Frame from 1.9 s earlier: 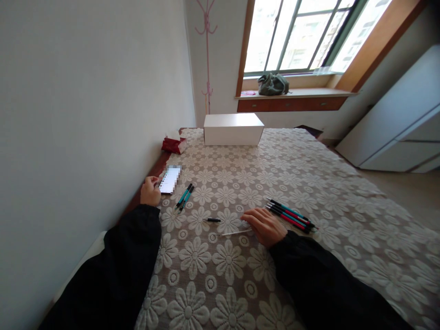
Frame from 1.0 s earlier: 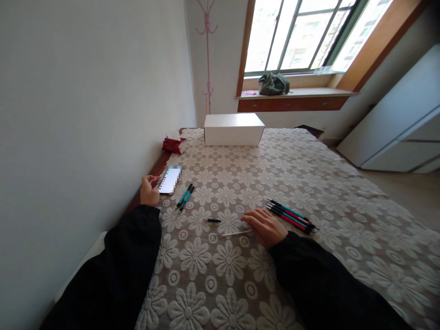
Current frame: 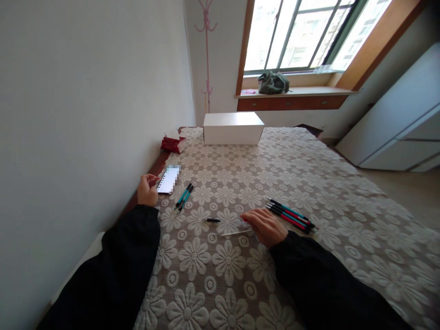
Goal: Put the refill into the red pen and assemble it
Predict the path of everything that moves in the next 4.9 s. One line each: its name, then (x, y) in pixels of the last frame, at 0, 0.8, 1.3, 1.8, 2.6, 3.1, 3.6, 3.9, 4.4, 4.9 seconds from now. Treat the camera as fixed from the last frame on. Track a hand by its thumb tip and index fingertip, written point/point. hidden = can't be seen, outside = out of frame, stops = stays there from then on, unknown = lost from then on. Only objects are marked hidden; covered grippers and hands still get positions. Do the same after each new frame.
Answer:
red pen barrel: (245, 219) (245, 219) (245, 219) (245, 219) (249, 223) (249, 223) (250, 220) (246, 228) (257, 226) (251, 224)
left hand: (155, 189)/(155, 178) (214, 238)/(215, 235) (218, 234)/(217, 235) (220, 232)/(219, 231) (216, 229)/(217, 230) (217, 228)/(217, 230) (216, 228)/(217, 229) (217, 229)/(218, 228) (230, 250)/(238, 241) (232, 251)/(237, 245)
right hand: (251, 221)/(240, 219) (243, 230)/(244, 232) (237, 233)/(238, 236) (236, 231)/(236, 234) (256, 219)/(246, 223) (249, 221)/(245, 223) (248, 221)/(245, 224) (245, 228)/(242, 230) (255, 222)/(250, 219) (246, 228)/(243, 219)

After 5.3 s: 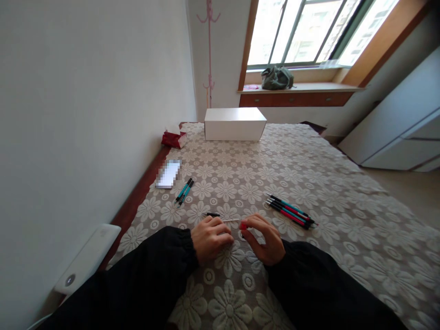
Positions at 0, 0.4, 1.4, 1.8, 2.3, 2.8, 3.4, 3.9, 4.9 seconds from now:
red pen barrel: (244, 225) (244, 225) (237, 227) (237, 227) (235, 229) (233, 233) (243, 221) (248, 219) (244, 217)
left hand: (229, 244)/(233, 243) (229, 240)/(228, 238) (223, 227)/(230, 225) (223, 229)/(225, 228) (226, 232)/(228, 230) (228, 236)/(230, 233) (221, 229)/(226, 219) (218, 227)/(218, 222) (214, 215)/(214, 218)
right hand: (245, 231)/(241, 225) (245, 230)/(240, 225) (235, 229)/(232, 228) (234, 230)/(232, 229) (233, 232)/(231, 230) (232, 237)/(231, 235) (242, 224)/(243, 214) (248, 222)/(248, 215) (242, 217)/(240, 217)

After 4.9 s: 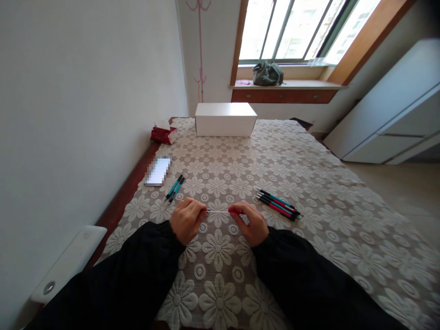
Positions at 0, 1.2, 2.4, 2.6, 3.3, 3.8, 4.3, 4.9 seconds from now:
red pen barrel: (234, 212) (224, 222) (224, 223) (228, 218) (233, 214) (231, 214) (229, 216) (226, 220)
thin white pen refill: (217, 212) (216, 222) (215, 223) (217, 211) (220, 210) (217, 212) (218, 215) hidden
black pen grip tip: (206, 210) (206, 210) (206, 210) (206, 210) (203, 207) (203, 211) (208, 214) (214, 220)
left hand: (205, 211)/(205, 214) (213, 223)/(213, 222) (216, 228)/(212, 216) (214, 226)/(210, 204) (202, 210)/(206, 207) (201, 213)/(206, 210) (205, 216)/(209, 213) (212, 223)/(214, 220)
right hand: (232, 212)/(230, 212) (222, 225)/(218, 224) (222, 226)/(219, 225) (228, 221)/(224, 221) (233, 215)/(227, 215) (230, 216)/(224, 217) (228, 218)/(222, 217) (224, 222)/(220, 221)

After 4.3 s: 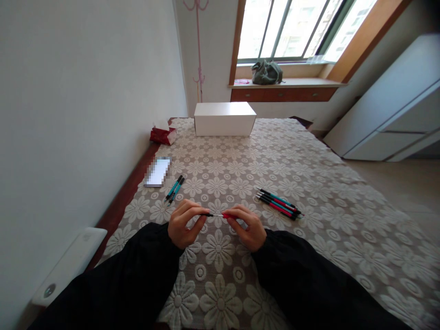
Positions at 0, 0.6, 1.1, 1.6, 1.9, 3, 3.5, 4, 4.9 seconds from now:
red pen barrel: (230, 216) (227, 221) (225, 222) stops
black pen grip tip: (208, 214) (213, 221) stops
left hand: (205, 216)/(209, 214) (213, 224)/(214, 221) (214, 226)/(215, 224) (212, 224)/(213, 220) (212, 223)/(212, 221) (210, 222)/(210, 222) (210, 224)/(213, 228) (207, 220)/(203, 228) (210, 222)/(205, 224)
right hand: (228, 218)/(222, 217) (224, 222)/(221, 221) (225, 223)/(223, 224) (224, 225)/(222, 223) (224, 224)/(223, 224) (225, 224)/(225, 229) stops

